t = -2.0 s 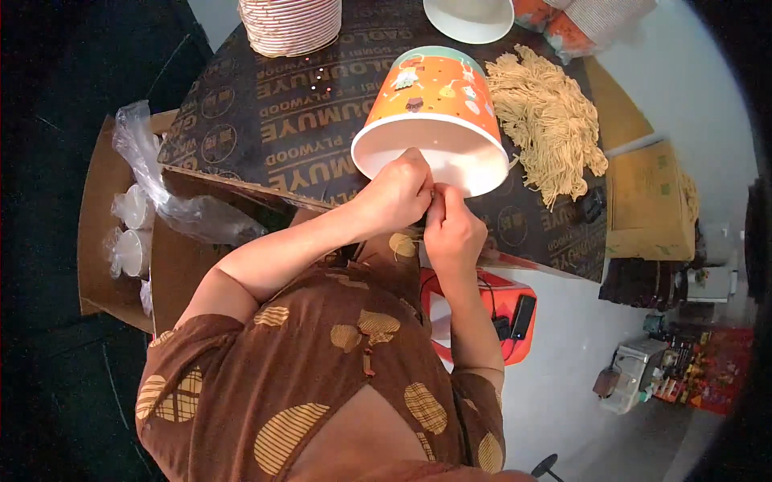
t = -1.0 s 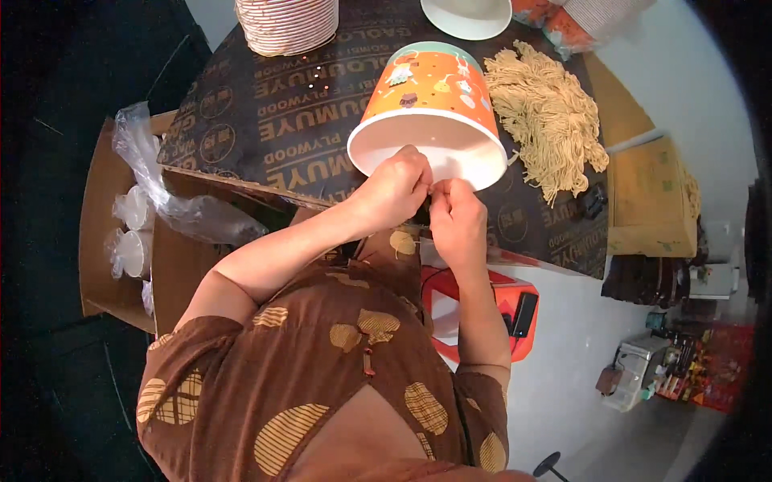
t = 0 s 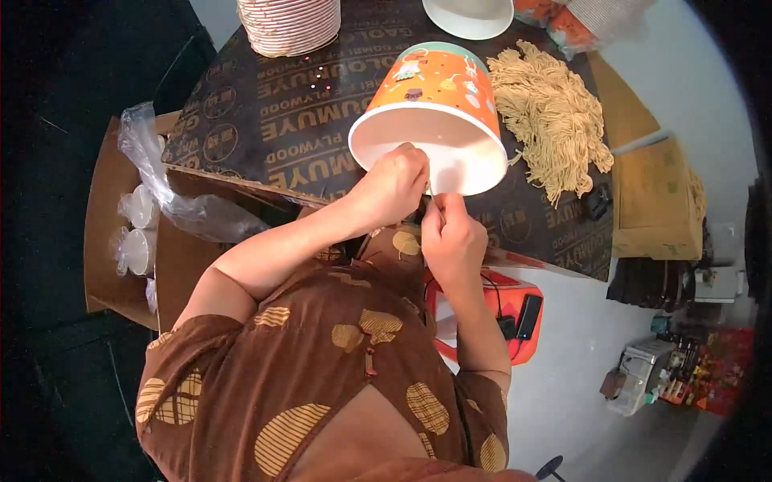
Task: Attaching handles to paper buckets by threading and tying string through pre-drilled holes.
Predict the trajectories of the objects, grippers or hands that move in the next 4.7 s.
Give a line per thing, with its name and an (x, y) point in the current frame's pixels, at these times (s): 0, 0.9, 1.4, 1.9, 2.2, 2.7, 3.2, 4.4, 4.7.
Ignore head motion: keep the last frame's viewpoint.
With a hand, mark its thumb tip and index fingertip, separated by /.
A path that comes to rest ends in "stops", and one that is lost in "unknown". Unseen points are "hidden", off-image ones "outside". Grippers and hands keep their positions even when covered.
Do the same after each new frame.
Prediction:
orange printed paper bucket: (429, 114) (427, 106) (406, 84) (462, 75) (440, 60) (407, 74) (455, 134) (368, 103) (377, 111)
piece of tan string: (431, 193) (408, 207) (397, 225) (463, 198) (443, 174) (384, 177) (416, 235) (361, 245) (364, 251)
left hand: (421, 174)/(418, 178) (409, 166)/(411, 152) (475, 132)/(482, 107) (397, 53)/(384, 69) (394, 82)/(410, 105) (391, 123)/(429, 130) (399, 175)/(407, 163) (380, 166)/(383, 210) (387, 173)/(389, 222)
right hand: (435, 204)/(439, 203) (408, 231)/(411, 232) (395, 252)/(397, 251) (404, 256)/(404, 254) (414, 259)/(413, 256) (446, 266)/(453, 239) (473, 217)/(466, 218) (477, 209)/(485, 198) (463, 210)/(476, 200)

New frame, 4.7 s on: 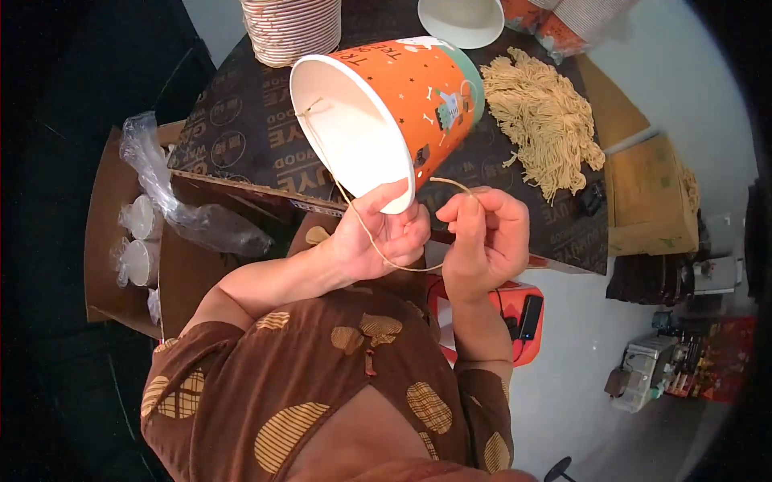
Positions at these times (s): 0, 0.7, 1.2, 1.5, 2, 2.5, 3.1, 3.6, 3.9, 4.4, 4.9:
orange printed paper bucket: (384, 116) (386, 116) (390, 102) (424, 103) (435, 107) (445, 114) (442, 109) (455, 113) (453, 113) (447, 109) (436, 108)
piece of tan string: (376, 247) (380, 249) (381, 226) (388, 214) (379, 214) (392, 230) (392, 229) (386, 210) (394, 199) (403, 229) (398, 229)
left hand: (394, 175)/(397, 220) (398, 175)/(408, 217) (391, 163)/(407, 176) (393, 159)/(399, 170) (391, 147)/(394, 170) (391, 149)/(393, 166) (391, 151)/(392, 165) (388, 172)/(362, 185) (381, 181)/(386, 179) (421, 166)/(424, 156) (398, 171)/(402, 165)
right hand: (467, 204)/(479, 195) (450, 201)/(459, 196) (448, 187)/(444, 185) (445, 177)/(432, 182) (452, 186)/(442, 181) (436, 178)/(437, 169) (427, 167)/(430, 165) (424, 169)/(426, 170) (423, 170)/(424, 168) (416, 175)/(419, 167) (421, 162)/(423, 161)

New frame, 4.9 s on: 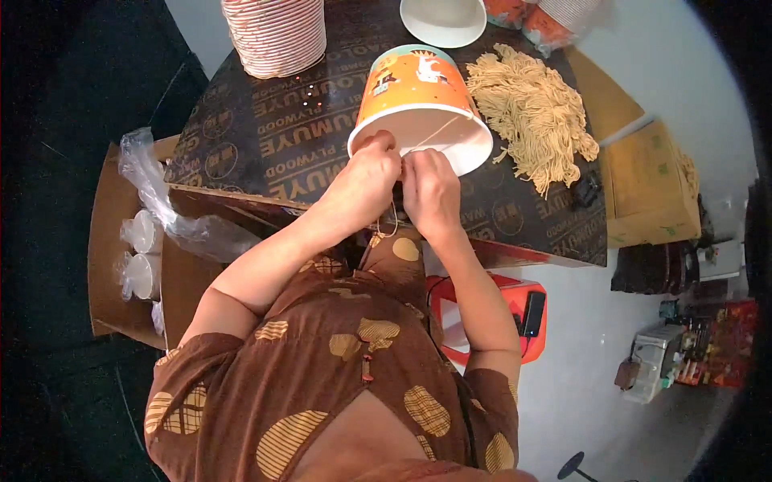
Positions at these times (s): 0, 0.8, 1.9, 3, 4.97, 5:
orange printed paper bucket: (420, 108) (383, 108) (393, 112) (407, 118) stops
piece of tan string: (391, 231) (386, 188) (400, 177) (417, 178) (405, 185) (405, 185)
left hand: (387, 173)/(391, 168) (386, 157)/(381, 160) (395, 166)/(397, 164) (411, 179)/(412, 179) (419, 182)/(417, 185) (419, 182)/(417, 185)
right hand: (409, 164)/(411, 163) (387, 200)/(407, 193) (405, 205)/(416, 201) (426, 193)/(426, 199) (370, 232)/(372, 204) (372, 232)/(374, 205)

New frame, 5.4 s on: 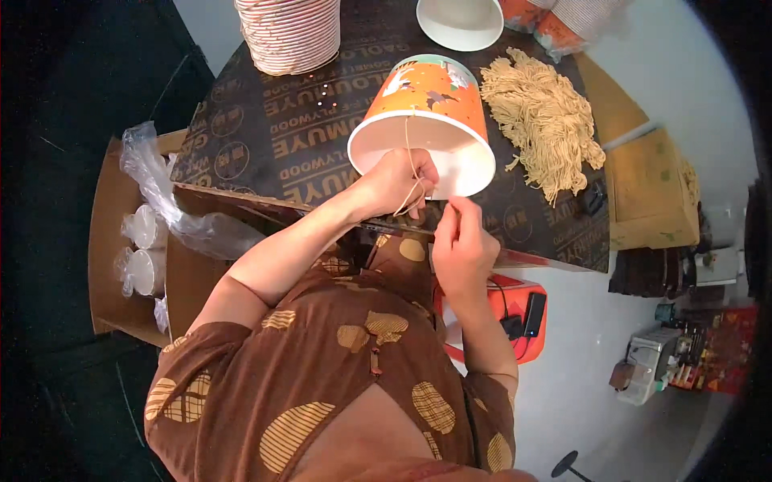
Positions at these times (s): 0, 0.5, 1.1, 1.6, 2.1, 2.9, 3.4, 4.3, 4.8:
piece of tan string: (411, 190) (410, 192) (414, 189) (417, 188) (422, 194) (428, 198) (421, 195) (425, 193) (439, 189)
left hand: (430, 184)/(428, 186) (432, 185)/(428, 189) (431, 189)/(427, 190) (426, 193)/(425, 191) (429, 184)/(431, 181) (423, 189)/(427, 174) (420, 184)/(421, 182) (415, 178)/(414, 176) (433, 187)/(423, 199)
right hand: (445, 209)/(451, 200) (434, 194)/(441, 191) (433, 200)/(440, 200) (440, 200)/(447, 196) (444, 194)/(449, 180) (440, 191)/(439, 171) (437, 195)/(442, 191) (436, 223)/(437, 211) (435, 221)/(436, 209)

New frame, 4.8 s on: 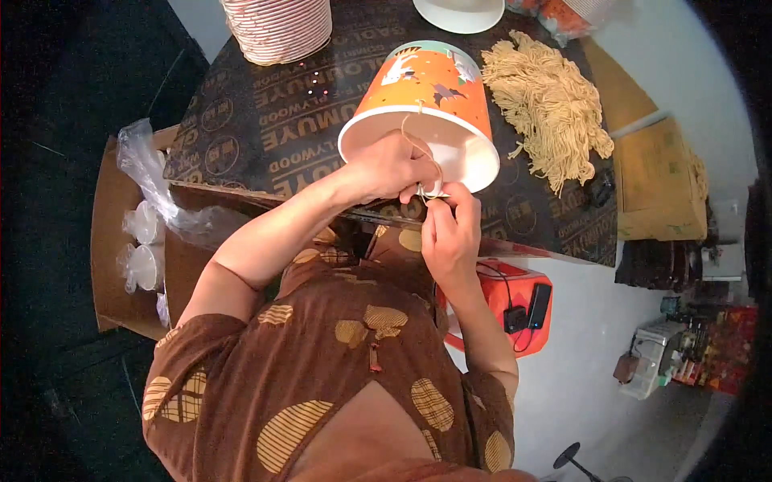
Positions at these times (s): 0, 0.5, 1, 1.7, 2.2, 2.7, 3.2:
piece of tan string: (438, 178) (428, 193) (439, 169) (436, 169) (435, 171) (451, 174) (436, 181)
left hand: (431, 176)/(421, 189) (428, 175)/(419, 181) (418, 186)/(421, 190) (415, 181)/(427, 184) (415, 178)/(424, 183) (421, 175)/(423, 185) (426, 174)/(424, 184)
right hand: (433, 212)/(434, 200) (434, 211)/(437, 201) (435, 203)/(438, 195) (423, 195)/(437, 191) (439, 195)/(450, 194) (450, 195)/(460, 201) (432, 213)/(440, 208)

